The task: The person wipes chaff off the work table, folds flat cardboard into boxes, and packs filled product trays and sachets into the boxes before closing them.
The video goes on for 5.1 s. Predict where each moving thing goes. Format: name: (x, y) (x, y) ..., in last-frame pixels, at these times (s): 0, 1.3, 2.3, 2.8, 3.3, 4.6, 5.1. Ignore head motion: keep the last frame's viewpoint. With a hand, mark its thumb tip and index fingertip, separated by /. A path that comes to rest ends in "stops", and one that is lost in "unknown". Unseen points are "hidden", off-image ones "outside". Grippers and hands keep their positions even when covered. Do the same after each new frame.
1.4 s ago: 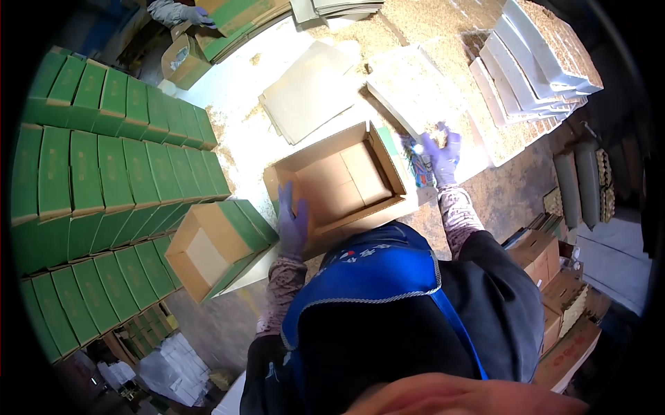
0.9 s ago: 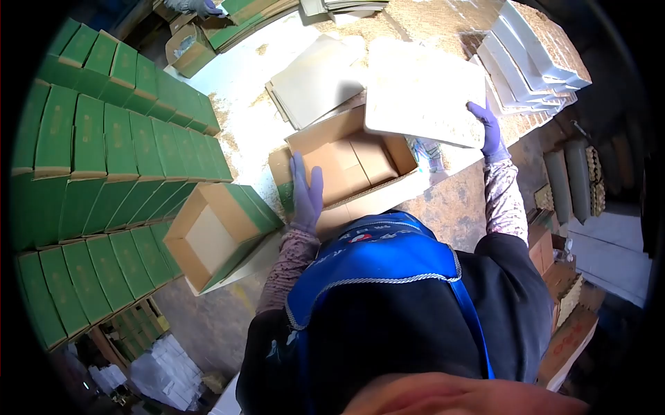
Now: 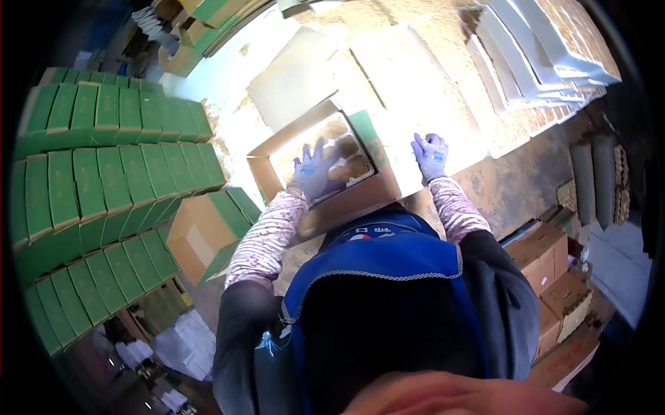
green and brown cardboard box: (322, 169) (322, 169) (200, 206) (191, 242) stops
green and brown cardboard box: hidden hidden hidden (309, 183) (305, 181) (326, 191) (320, 174)
white foam tray filled with chaff: (321, 161) (292, 149) hidden hidden hidden hidden hidden
grey cardboard sheet: (293, 80) (316, 176) (186, 226) (180, 256) stops
left hand: (339, 180)/(334, 145) (311, 207)/(310, 202) (212, 276)/(201, 272) (281, 237)/(271, 234) (242, 222)/(243, 218) (293, 207)/(288, 188) (278, 199)/(268, 181)
right hand: (413, 146)/(417, 137) (325, 171)/(325, 163) (215, 209)/(218, 181) (350, 178)/(363, 165) (368, 132)/(381, 114) (362, 190)/(340, 175) (363, 167)/(342, 139)

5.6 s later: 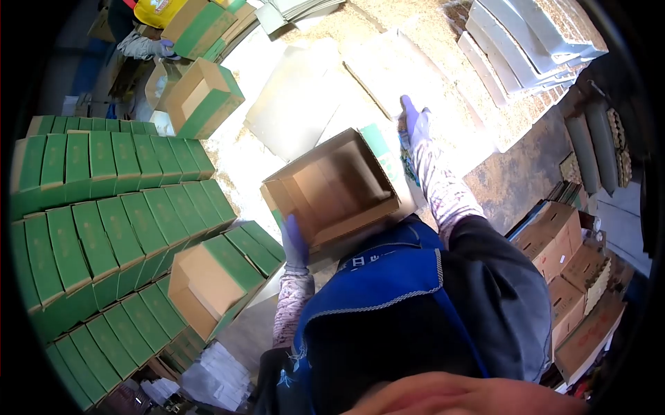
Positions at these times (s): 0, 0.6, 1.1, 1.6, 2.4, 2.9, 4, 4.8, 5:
green and brown cardboard box: (332, 195) (330, 193) (361, 212) (365, 177) (365, 177) (365, 177) (207, 225) (191, 297) (191, 297)
green and brown cardboard box: hidden hidden hidden hidden hidden hidden (301, 264) (346, 200) (370, 207)
white foam tray filled with chaff: (393, 75) (409, 79) (347, 171) (360, 162) (370, 174) (370, 174) hidden hidden hidden
grey cardboard sheet: (293, 102) (293, 102) (293, 102) (293, 102) (286, 102) (325, 146) (182, 237) (183, 309) hidden
left hand: (296, 224)/(291, 213) (290, 220)/(283, 202) (309, 205)/(290, 190) (384, 192)/(366, 151) (311, 139)/(290, 114) (333, 184)/(334, 178) (218, 330)/(213, 325) (319, 242)/(300, 235) (293, 244)/(281, 238)
right hand: (407, 98)/(406, 105) (449, 87)/(437, 82) (384, 157)/(389, 122) (428, 153)/(426, 137) (437, 139)/(438, 136) (402, 140)/(391, 141) (251, 206)/(248, 187) (422, 186)/(431, 167) (436, 134)/(440, 126)

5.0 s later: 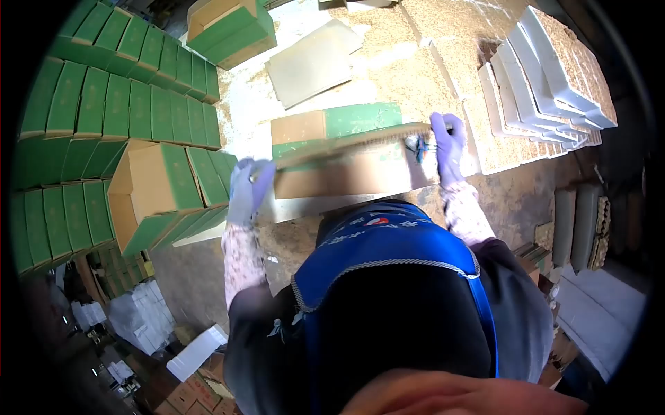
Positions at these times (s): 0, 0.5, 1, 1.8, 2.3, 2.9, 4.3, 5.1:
green and brown cardboard box: (351, 146) (338, 149) (342, 137) (358, 147) (352, 147) (355, 158) (353, 152) (353, 152)
white foam tray filled with chaff: (569, 64) (569, 64) (569, 64) (571, 94) (525, 91) (356, 135) (354, 159) (354, 159)
small colourful sachet: hidden hidden hidden hidden hidden hidden (442, 142) (357, 162)
left hand: (268, 167)/(259, 161) (344, 199)/(344, 172) (285, 148)/(288, 135) (306, 142)/(305, 127) (311, 132)/(302, 118) (296, 131)/(314, 126) (337, 79)/(332, 72) (325, 105)/(316, 77)
right hand: (429, 120)/(435, 117) (360, 138)/(363, 106) (392, 95)/(392, 96) (595, 142)/(598, 135) (559, 135)/(550, 124) (391, 125)/(400, 90) (439, 127)/(447, 123) (361, 131)/(358, 113)

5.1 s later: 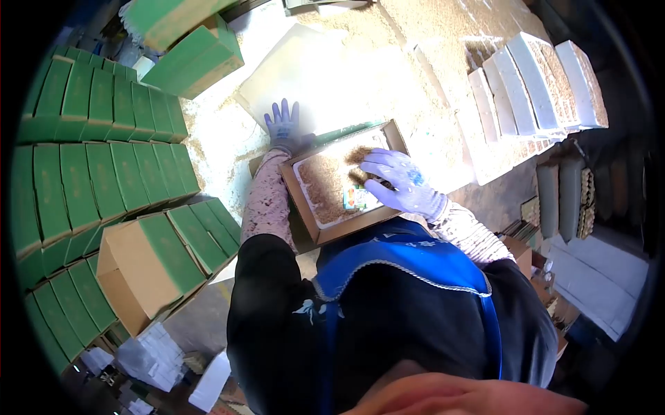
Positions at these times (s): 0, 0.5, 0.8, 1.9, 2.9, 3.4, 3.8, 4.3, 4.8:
green and brown cardboard box: (346, 182) (346, 182) (346, 182) (140, 173) (121, 279) stops
green and brown cardboard box: hidden hidden hidden (288, 261) (357, 220) (334, 199) (340, 191) (362, 184) (364, 180)
white foam tray filled with chaff: (543, 81) (543, 81) (543, 81) (543, 81) (543, 81) (543, 81) (543, 81) (555, 89) (540, 113)
grey cardboard sheet: (291, 88) (347, 150) (351, 187) (90, 179) (111, 294) stops
left hand: (309, 131)/(295, 102) (343, 187)/(338, 179) (352, 204)/(350, 199) (148, 331)/(139, 324) (267, 252)/(255, 242) (341, 236)/(330, 218) (279, 201)/(274, 181) (314, 187)/(294, 162) (324, 178)/(304, 155)
right hand: (372, 183)/(367, 165) (418, 151)/(418, 144) (373, 184)/(370, 173) (204, 159)/(189, 157) (430, 171)/(433, 159) (343, 167)/(350, 129) (396, 203)/(383, 173) (542, 120)/(551, 122) (564, 151)/(560, 142)

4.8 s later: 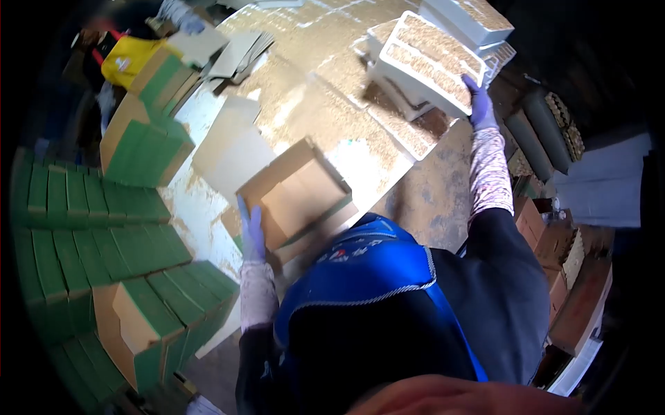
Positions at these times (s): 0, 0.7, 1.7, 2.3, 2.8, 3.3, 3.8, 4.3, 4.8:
green and brown cardboard box: (294, 199) (298, 200) (298, 200) (298, 200) (298, 200) (296, 204) (132, 245) (114, 339) (114, 339)
green and brown cardboard box: hidden hidden hidden hidden hidden hidden (270, 241) (270, 241) (292, 225)
white foam tray filled with chaff: (431, 62) (289, 191) (289, 192) hidden hidden hidden hidden hidden hidden
grey cardboard sheet: (234, 156) (234, 156) (232, 151) (283, 198) (294, 200) (300, 199) (103, 201) hidden hidden
grey cardboard sheet: hidden hidden hidden (234, 158) (234, 158) (234, 158) (229, 163) (223, 169) (238, 152)
left hand: (256, 208)/(241, 198) (306, 212)/(287, 180) (258, 192)/(239, 169) (306, 219)/(310, 214) (268, 220)/(257, 213) (281, 217)/(269, 212) (153, 394)/(148, 395) (189, 357)/(177, 362) (251, 277)/(238, 276)
right hand: (468, 78)/(466, 74) (319, 181)/(311, 167) (339, 139)/(338, 132) (285, 185)/(290, 181) (313, 201)/(306, 189) (305, 185)/(307, 173) (163, 216)/(156, 190) (197, 250)/(204, 236) (352, 182)/(351, 172)

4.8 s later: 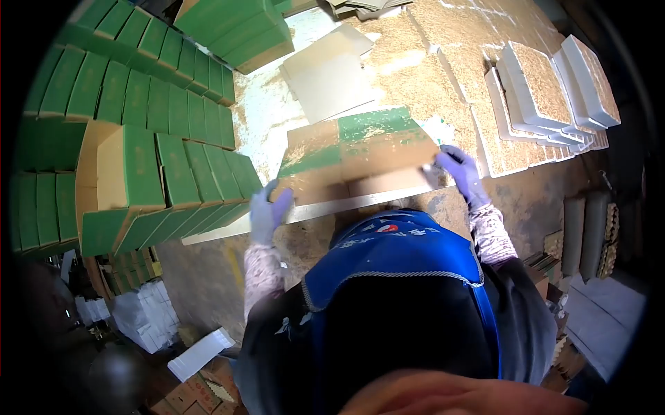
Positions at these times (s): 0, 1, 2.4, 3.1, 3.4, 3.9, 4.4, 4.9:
green and brown cardboard box: (359, 163) (356, 156) (372, 144) (371, 140) (371, 140) (371, 140) (371, 140) (338, 134)
white foam tray filled with chaff: (535, 84) (535, 84) (461, 115) (371, 140) (373, 144) (373, 144) hidden hidden
grey cardboard sheet: (327, 78) (327, 78) (327, 78) (327, 78) (327, 78) (342, 66) (371, 128) (335, 140)
small colourful sachet: hidden hidden hidden hidden (450, 106) (368, 116) hidden hidden
left hand: (290, 190)/(277, 183) (305, 148)/(307, 138) (336, 133)/(328, 119) (387, 161)/(394, 131) (378, 108)/(374, 94) (324, 64)/(318, 62) (337, 128)/(337, 131) (306, 152)/(304, 139)
right hand: (436, 155)/(438, 148) (411, 177)/(389, 153) (505, 124)/(503, 111) (436, 139)/(441, 133) (447, 122)/(447, 112) (436, 103)/(437, 88) (407, 105)/(408, 96) (376, 122)/(387, 96)

